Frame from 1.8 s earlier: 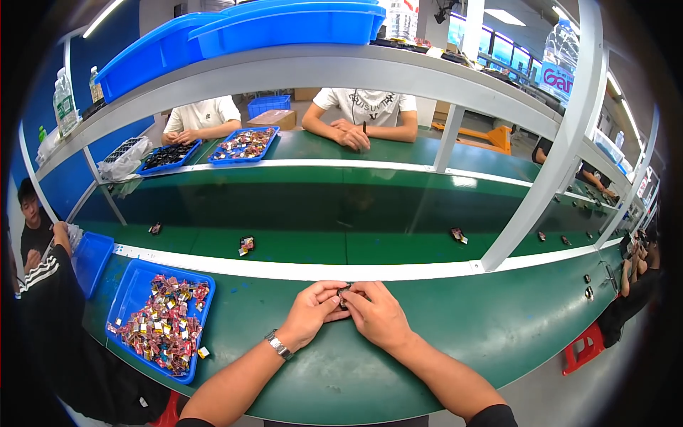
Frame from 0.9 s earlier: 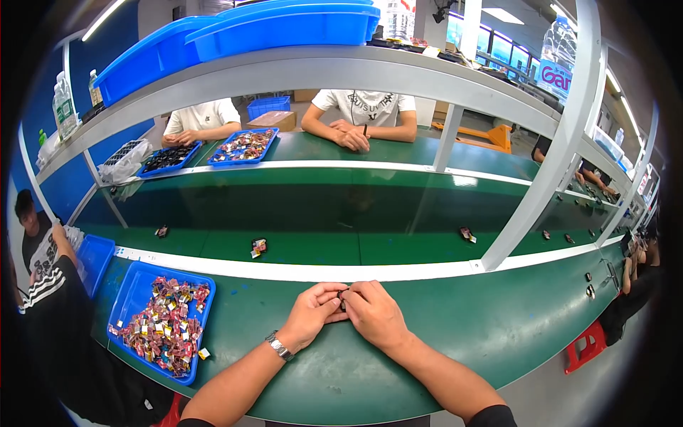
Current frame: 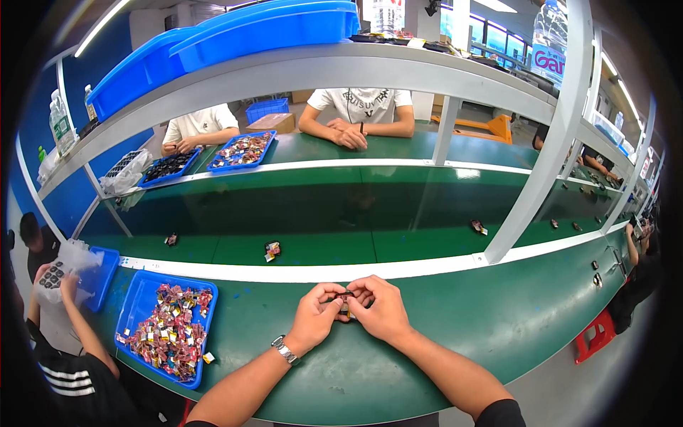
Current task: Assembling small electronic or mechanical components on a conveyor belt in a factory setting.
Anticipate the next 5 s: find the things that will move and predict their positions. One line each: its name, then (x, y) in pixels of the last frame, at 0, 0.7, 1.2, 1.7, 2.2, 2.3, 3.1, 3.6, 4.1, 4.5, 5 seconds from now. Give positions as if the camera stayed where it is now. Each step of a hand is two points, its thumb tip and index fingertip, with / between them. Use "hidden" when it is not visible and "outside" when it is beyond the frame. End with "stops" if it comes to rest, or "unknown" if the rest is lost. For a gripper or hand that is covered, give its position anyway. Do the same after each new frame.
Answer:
small black casing with red circuit board and battery: (346, 304) (377, 254) (405, 233) stops
small black casing with red circuit board and battery: (273, 251) (273, 251) (234, 256) (280, 307) (349, 313) (351, 309) (336, 307) (345, 309) (356, 312) stops
left hand: (342, 300)/(345, 291) (337, 290)/(336, 277) (312, 274)/(307, 272) (315, 274)/(315, 274) (337, 298)/(348, 290) (339, 297)/(349, 289) (343, 302)/(351, 288) (346, 312)/(354, 293) (344, 309)/(352, 297) stops
right hand: (351, 298)/(352, 289) (382, 248)/(380, 246) (291, 253)/(315, 239) (350, 301)/(355, 276) (358, 315)/(354, 296) (359, 317)/(355, 300) (356, 315)/(356, 308) (354, 310)/(355, 307) (355, 316)/(353, 310) (353, 312)/(351, 305) (350, 311)/(346, 303)

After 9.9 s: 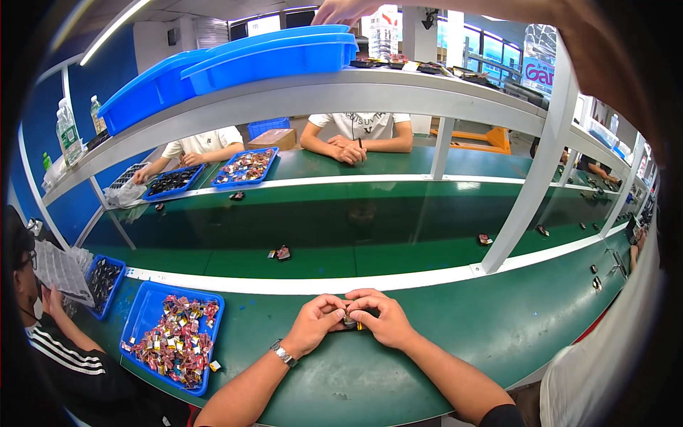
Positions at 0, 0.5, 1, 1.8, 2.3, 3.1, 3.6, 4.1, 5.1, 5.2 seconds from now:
small black casing with red circuit board and battery: (350, 317) (350, 315) (351, 311) (351, 310) (344, 309) (344, 309) (345, 311) (345, 312) (379, 272) (385, 263)
left hand: (341, 311)/(343, 308) (341, 312)/(344, 304) (340, 311)/(343, 303) (339, 313)/(342, 301) (338, 309)/(345, 299) (341, 309)/(346, 299) (343, 310)/(347, 299) (340, 309)/(344, 299) (330, 300)/(334, 286) (332, 300)/(335, 286)
right hand: (353, 315)/(349, 311) (352, 318)/(351, 312) (351, 319)/(347, 312) (351, 320)/(348, 312) (355, 313)/(351, 305) (355, 316)/(353, 308) (355, 313)/(354, 306) (356, 313)/(351, 308) (369, 284)/(370, 268) (380, 272)/(381, 259)

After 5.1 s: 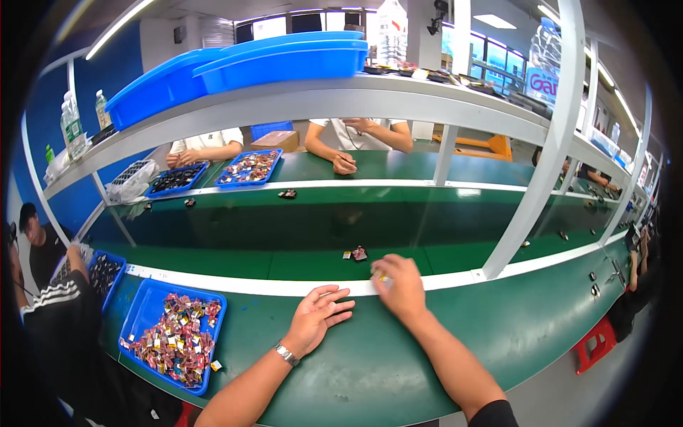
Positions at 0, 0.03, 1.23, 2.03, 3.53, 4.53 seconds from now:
small black casing with red circuit board and battery: (382, 275) (387, 266) (478, 248) stops
small black casing with red circuit board and battery: (359, 254) (359, 254) (342, 327) (351, 320) stops
left hand: (332, 302)/(336, 288) (334, 302)/(337, 288) (342, 310)/(355, 312) (346, 313)/(354, 309) (343, 317)/(349, 307) (342, 316)/(346, 307)
right hand: (370, 287)/(372, 272) (381, 276)/(383, 263) (357, 333)/(351, 305) (358, 329)/(360, 323) (352, 325)/(351, 318) (351, 325)/(347, 316)

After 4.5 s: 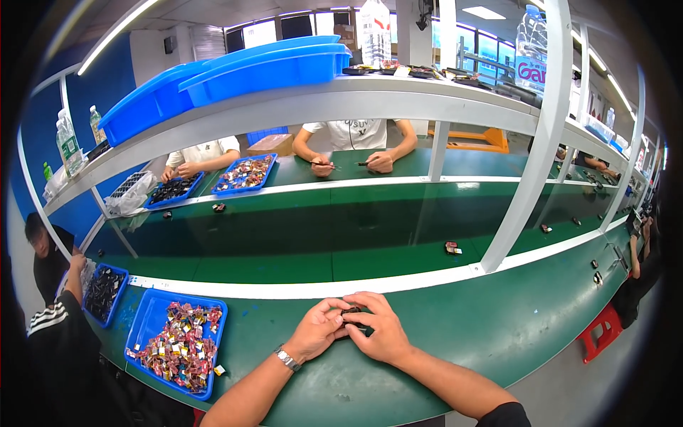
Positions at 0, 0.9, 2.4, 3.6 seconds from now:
right hand: (350, 326)/(345, 316) (353, 322)/(349, 313) (352, 316)/(351, 310) (352, 310)/(352, 302)

